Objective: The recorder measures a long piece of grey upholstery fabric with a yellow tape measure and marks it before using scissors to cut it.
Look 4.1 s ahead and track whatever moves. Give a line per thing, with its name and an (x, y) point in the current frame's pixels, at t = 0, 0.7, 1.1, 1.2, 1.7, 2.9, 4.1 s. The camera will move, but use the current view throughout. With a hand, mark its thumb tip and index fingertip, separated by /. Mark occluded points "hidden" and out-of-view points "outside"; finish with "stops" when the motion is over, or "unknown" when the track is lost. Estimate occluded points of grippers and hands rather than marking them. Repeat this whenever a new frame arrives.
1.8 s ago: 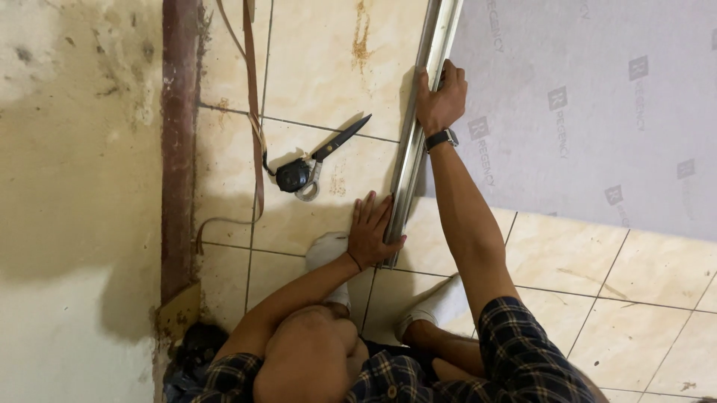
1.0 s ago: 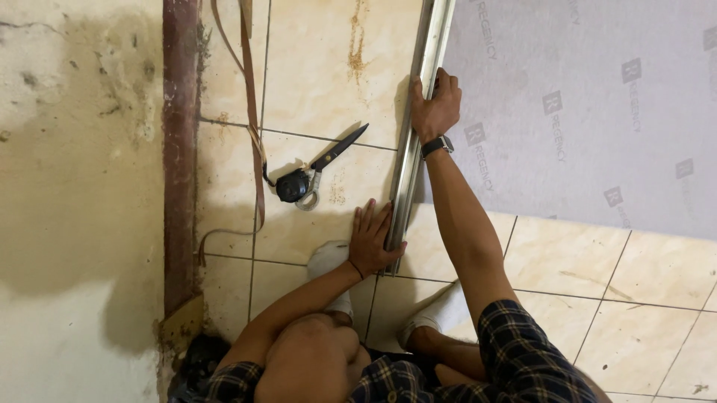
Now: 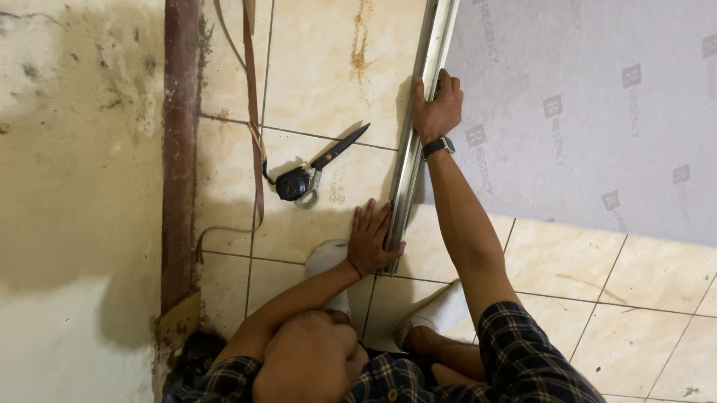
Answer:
left hand: (402, 244)/(391, 212) (402, 243)/(392, 210) (402, 243)/(390, 210) (402, 244)/(390, 211) (403, 245)/(389, 213) (413, 229)/(393, 194) (411, 210)/(396, 176)

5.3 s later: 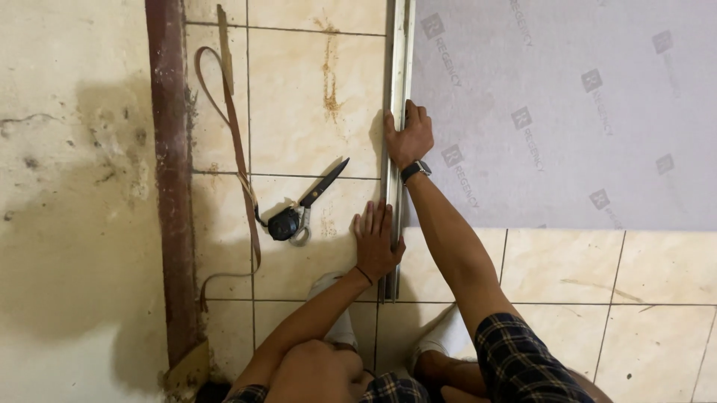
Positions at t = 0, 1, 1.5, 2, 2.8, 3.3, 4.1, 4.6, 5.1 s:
long silver metal straightedge: (397, 148) (399, 148) (400, 150) (402, 149) (400, 147) (399, 146) (396, 147) (398, 143) (398, 131)
left hand: (401, 238)/(387, 206) (422, 238)/(407, 201) (433, 222)/(424, 192) (435, 222)/(422, 187) (437, 220)/(421, 186) (436, 220)/(421, 185) (432, 220)/(417, 185) (434, 217)/(419, 181) (414, 172)/(410, 149)

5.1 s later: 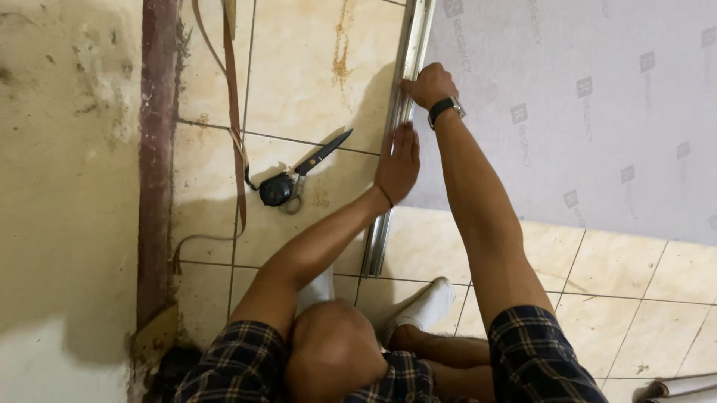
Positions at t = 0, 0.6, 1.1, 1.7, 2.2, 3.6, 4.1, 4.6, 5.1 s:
long silver metal straightedge: (402, 112) (400, 105) (397, 103) (384, 107) (386, 116) (385, 122) (387, 129) (387, 129) (387, 117)
left hand: (412, 157)/(412, 132) (403, 141)/(407, 118) (395, 166)/(398, 117) (416, 158)/(388, 128) (429, 160)/(390, 131) (421, 154)/(392, 130) (426, 165)/(402, 144) (426, 170)/(394, 138) (425, 169)/(392, 136)
right hand: (399, 85)/(423, 83) (396, 86)/(423, 82) (391, 86)/(415, 83) (378, 94)/(397, 99) (384, 95)/(409, 94) (359, 212)/(357, 206) (365, 172)/(367, 169) (378, 108)/(380, 107) (389, 39)/(389, 35)

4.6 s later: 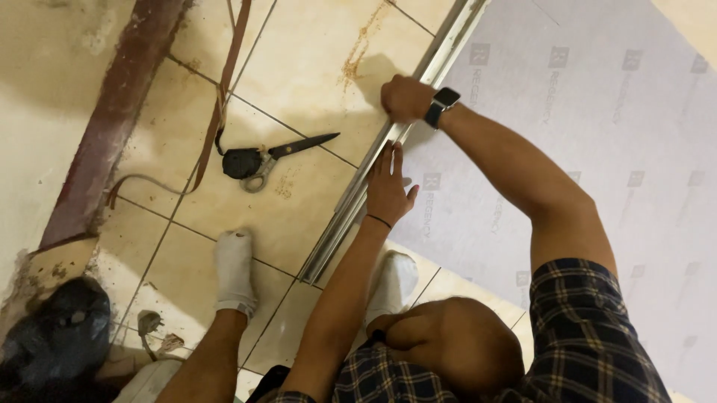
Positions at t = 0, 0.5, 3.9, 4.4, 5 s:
small black marking pen: hidden hidden hidden (457, 63) (407, 184)
left hand: (417, 187)/(397, 144) (416, 185)/(396, 141) (412, 180)/(392, 137) (417, 186)/(392, 139) (384, 197)/(371, 169)
right hand: (394, 110)/(396, 109) (429, 48)/(431, 45) unknown

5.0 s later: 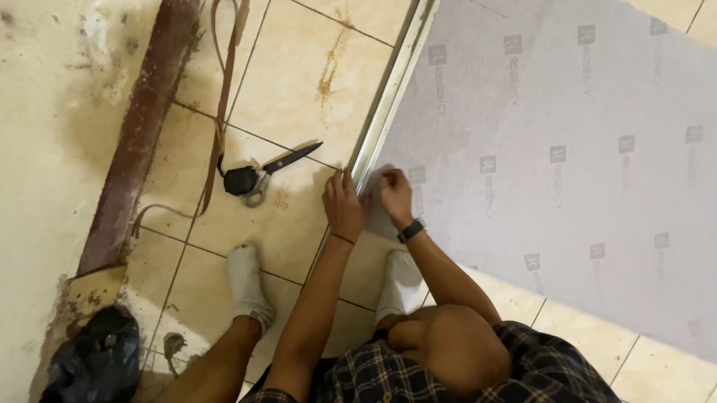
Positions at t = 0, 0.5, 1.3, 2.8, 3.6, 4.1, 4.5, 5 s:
long silver metal straightedge: (378, 129) (423, 123) (509, 159) (507, 203) stops
large black-bladed scissors: (272, 167) (272, 167) (272, 167) (295, 156) (326, 144) (346, 154) (350, 175) (359, 218)
small black marking pen: (387, 177) hidden hidden hidden (444, 196) stops
left hand: (367, 191)/(350, 167) (399, 187)/(394, 177) (250, 149)/(247, 116) (298, 184)/(285, 173) (326, 162)/(330, 158) (354, 144)/(357, 162) (364, 161)/(361, 180) (355, 188)/(363, 190)
right hand: (383, 176)/(385, 173) (399, 176)/(405, 172) (495, 183)/(520, 174) (458, 189)/(476, 162) (358, 170)/(346, 173) (347, 191)/(347, 182) (355, 226)/(344, 211) (329, 248)/(339, 244)

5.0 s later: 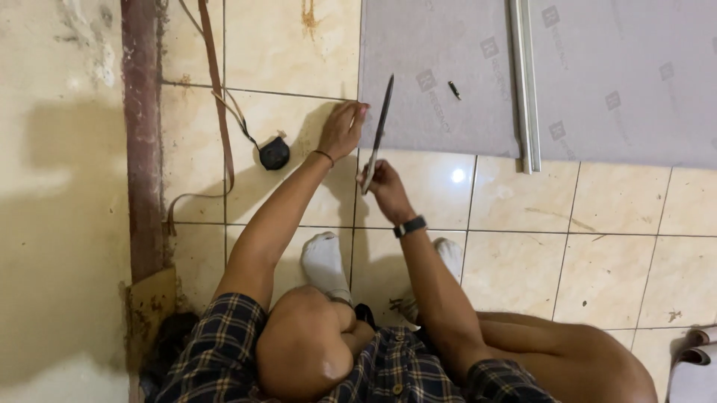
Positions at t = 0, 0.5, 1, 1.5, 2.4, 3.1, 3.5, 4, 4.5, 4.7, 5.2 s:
large black-bladed scissors: (379, 134) (365, 198) (358, 186) (357, 188) (355, 186) (356, 187) (356, 185) (359, 182) (360, 177) (361, 171) (361, 167)
left hand: (363, 106)/(370, 112) (356, 133)/(359, 107) (354, 134)/(357, 106) (353, 138)/(357, 110) (350, 141)/(354, 112) (356, 144)/(354, 152) stops
right hand: (359, 177)/(367, 171) (353, 214)/(359, 228) (346, 201)/(350, 216) (343, 203)/(352, 223) (340, 202)/(351, 224) (342, 202)/(351, 225) (342, 201)/(353, 225) (344, 200)/(355, 223) (346, 194)/(357, 217) (347, 188)/(357, 213) (347, 183)/(356, 207)

